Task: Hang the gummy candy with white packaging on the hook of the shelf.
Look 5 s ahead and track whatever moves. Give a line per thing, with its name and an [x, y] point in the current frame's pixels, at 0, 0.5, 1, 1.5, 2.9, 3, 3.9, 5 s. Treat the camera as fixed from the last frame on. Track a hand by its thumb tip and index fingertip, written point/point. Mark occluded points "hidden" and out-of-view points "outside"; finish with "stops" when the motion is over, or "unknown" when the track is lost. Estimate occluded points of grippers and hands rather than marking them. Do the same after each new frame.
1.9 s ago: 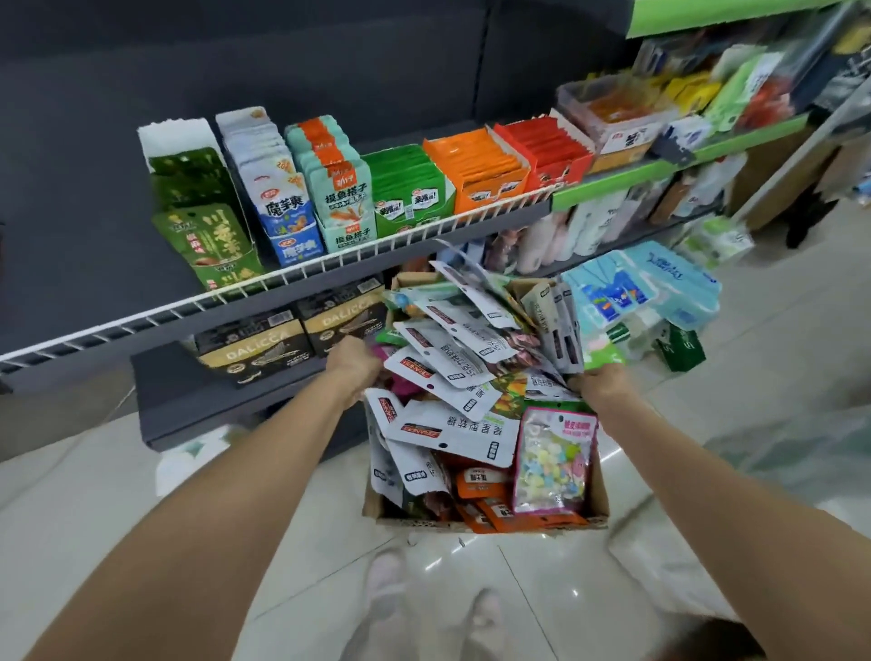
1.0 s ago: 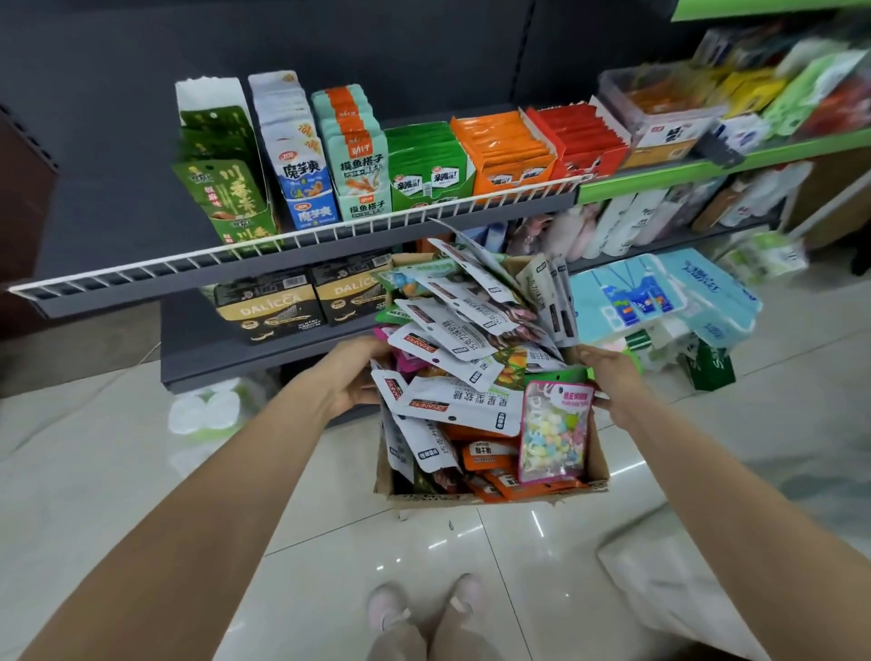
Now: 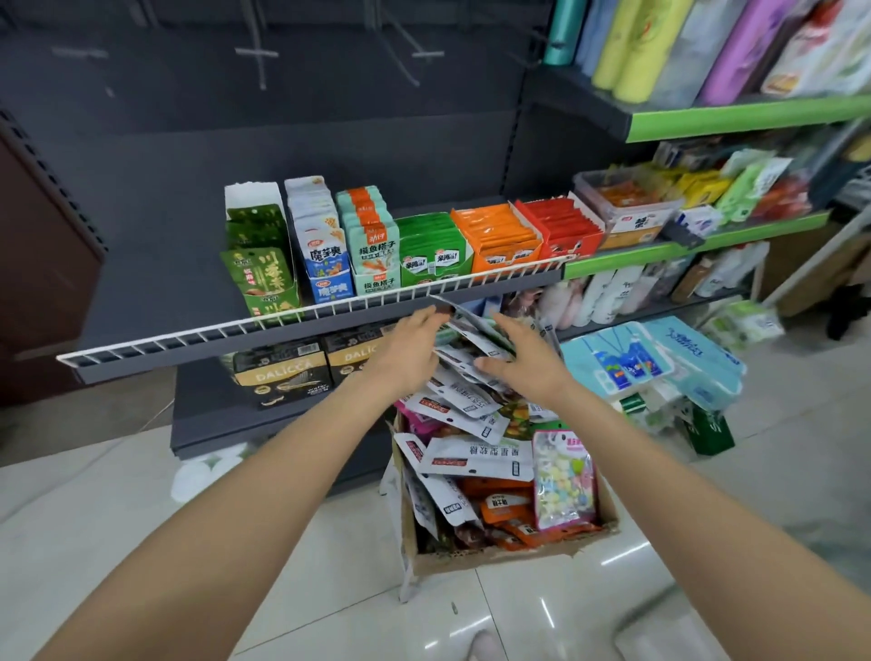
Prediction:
white gummy pouch with green picture: [476, 324] [527, 306] [541, 250] [599, 157] [559, 126] [554, 122] [495, 100] [482, 57]
white gummy pouch with green picture: [465, 341] [505, 317] [478, 290] [541, 169] [498, 105] [498, 109] [479, 85] [537, 146]
left hand: [429, 350]/[445, 311] [453, 315]/[445, 279] [493, 218]/[488, 220] [596, 207]/[577, 170] [495, 46]/[487, 68] [494, 52]/[488, 71] [482, 41]/[478, 37] [519, 105]/[510, 78]
right hand: [476, 356]/[491, 310] [522, 299]/[525, 304] [552, 230]/[552, 224] [596, 141]/[586, 158] [567, 106]/[566, 55] [563, 104]/[561, 54] [520, 73]/[502, 45] [561, 92]/[566, 60]

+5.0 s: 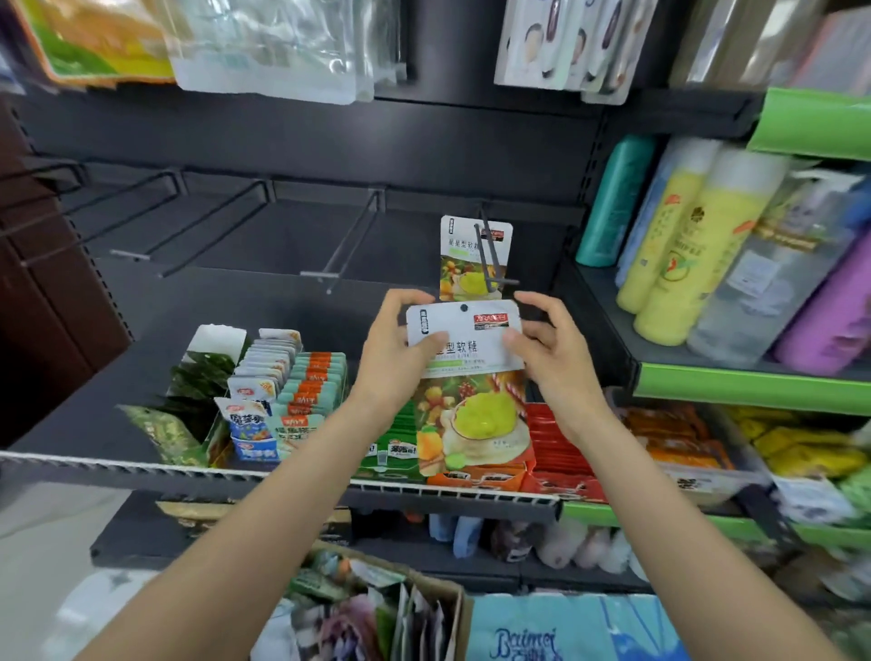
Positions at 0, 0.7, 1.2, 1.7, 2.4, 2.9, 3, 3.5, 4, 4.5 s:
white gummy pouch with green picture: [468, 386] [488, 357] [481, 322] [473, 274] [477, 265] stops
white and pink chocolate candy pouch: hidden hidden hidden hidden hidden hidden hidden outside outside [455, 574]
white and pink chocolate candy pouch: hidden hidden hidden hidden hidden hidden hidden outside outside [352, 569]
left hand: [444, 336]/[431, 306] [460, 299]/[457, 274] [454, 276]/[454, 249] [445, 262]/[445, 219] [416, 370]/[421, 368] outside/[345, 639] outside/[340, 646] outside [286, 613]/[282, 592] [361, 468]/[357, 461]
right hand: [504, 332]/[512, 298] [518, 314]/[516, 282] [506, 301]/[508, 263] [498, 269]/[489, 231] [456, 385]/[441, 371] outside/[404, 633] outside/[409, 637] outside/[427, 658] [418, 611]/[424, 628] [488, 516]/[476, 485]

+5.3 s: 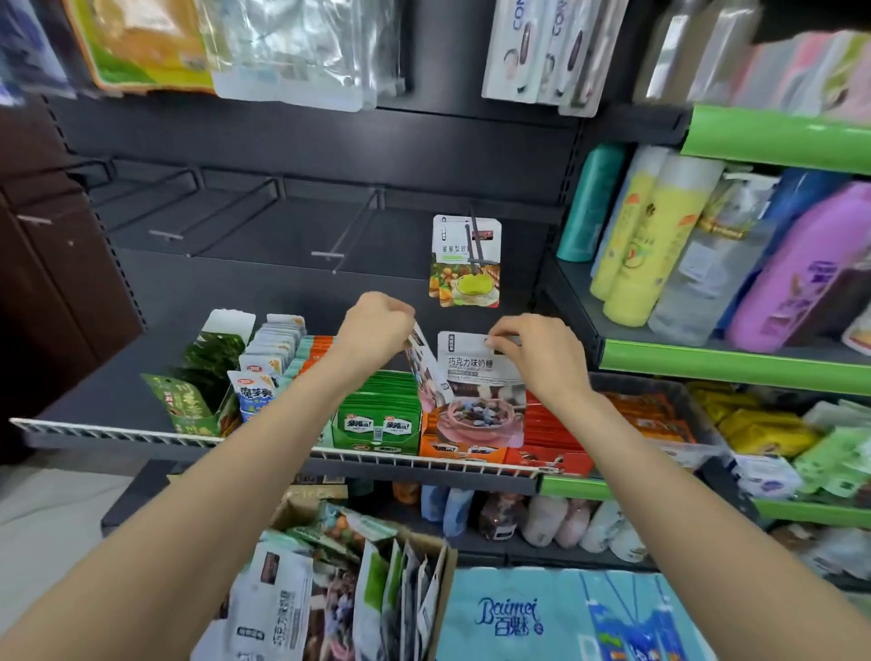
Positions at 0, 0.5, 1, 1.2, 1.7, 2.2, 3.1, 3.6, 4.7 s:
white and pink chocolate candy pouch: [480, 390] [481, 360] [468, 319] [468, 321] [460, 274] [460, 257] [473, 244] [473, 244] hidden
white and pink chocolate candy pouch: [427, 371] [422, 376] [416, 355] [421, 358] [421, 332] [433, 326] [472, 321] [471, 323] [465, 260]
left hand: [411, 325]/[421, 323] [412, 311]/[407, 310] [411, 302]/[402, 303] [414, 304]/[407, 304] [417, 282]/[414, 288] [433, 279]/[428, 283] [447, 270]/[446, 280] [446, 268]/[442, 268] [432, 222]/[436, 221]
right hand: [488, 334]/[487, 338] [484, 307]/[482, 299] [483, 269]/[480, 263] [484, 268]/[480, 260] [479, 239]/[473, 239] [479, 229]/[477, 219] [499, 267]/[495, 277] [500, 267]/[493, 267] [493, 226]/[492, 221]

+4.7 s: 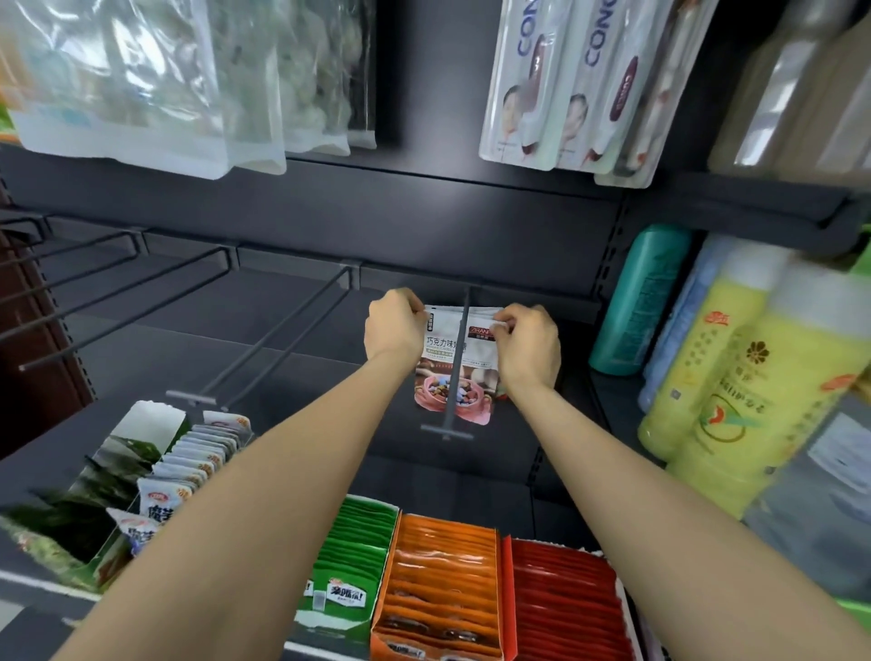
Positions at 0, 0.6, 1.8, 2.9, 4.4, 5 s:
white and blue coconut candy pouch: hidden hidden hidden outside [450, 397] [453, 396]
white gummy pouch with green picture: hidden hidden outside [310, 544] [344, 460] [388, 517]
left hand: [414, 313]/[421, 311] [347, 534]/[358, 526] outside [250, 457]/[259, 475] [326, 375]/[330, 388] [362, 438]/[358, 452]
right hand: [498, 324]/[497, 316] [401, 593]/[382, 570] outside [492, 507]/[482, 506] [493, 352]/[483, 332] [504, 417]/[477, 410]

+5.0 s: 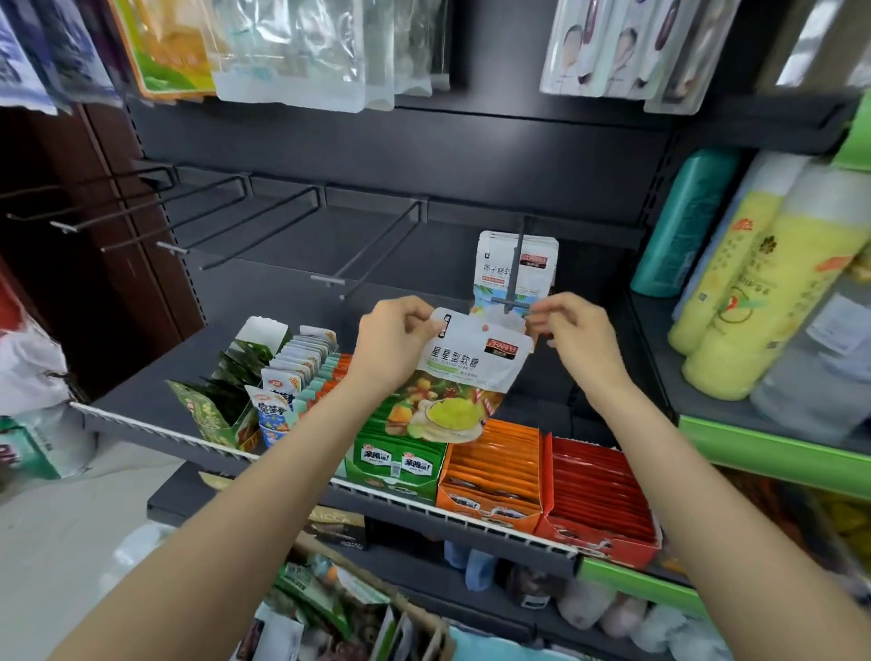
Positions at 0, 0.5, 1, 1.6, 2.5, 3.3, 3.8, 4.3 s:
white gummy pouch with green picture: [460, 377] [493, 365] [495, 330] [504, 295] [516, 281] stops
white gummy pouch with green picture: hidden hidden hidden hidden hidden outside outside [401, 589]
white gummy pouch with berry picture: hidden hidden hidden hidden hidden outside [270, 641] [308, 585]
left hand: [441, 319]/[439, 328] [457, 309]/[461, 317] [468, 280]/[465, 278] [476, 247]/[474, 247] [357, 552]/[362, 553] outside [300, 592]/[328, 556] [364, 479]/[367, 475]
right hand: [550, 313]/[528, 308] [521, 308]/[515, 315] [528, 284]/[525, 280] [539, 248]/[535, 247] [404, 593]/[395, 571] outside [375, 608]/[376, 621] [425, 501]/[435, 505]

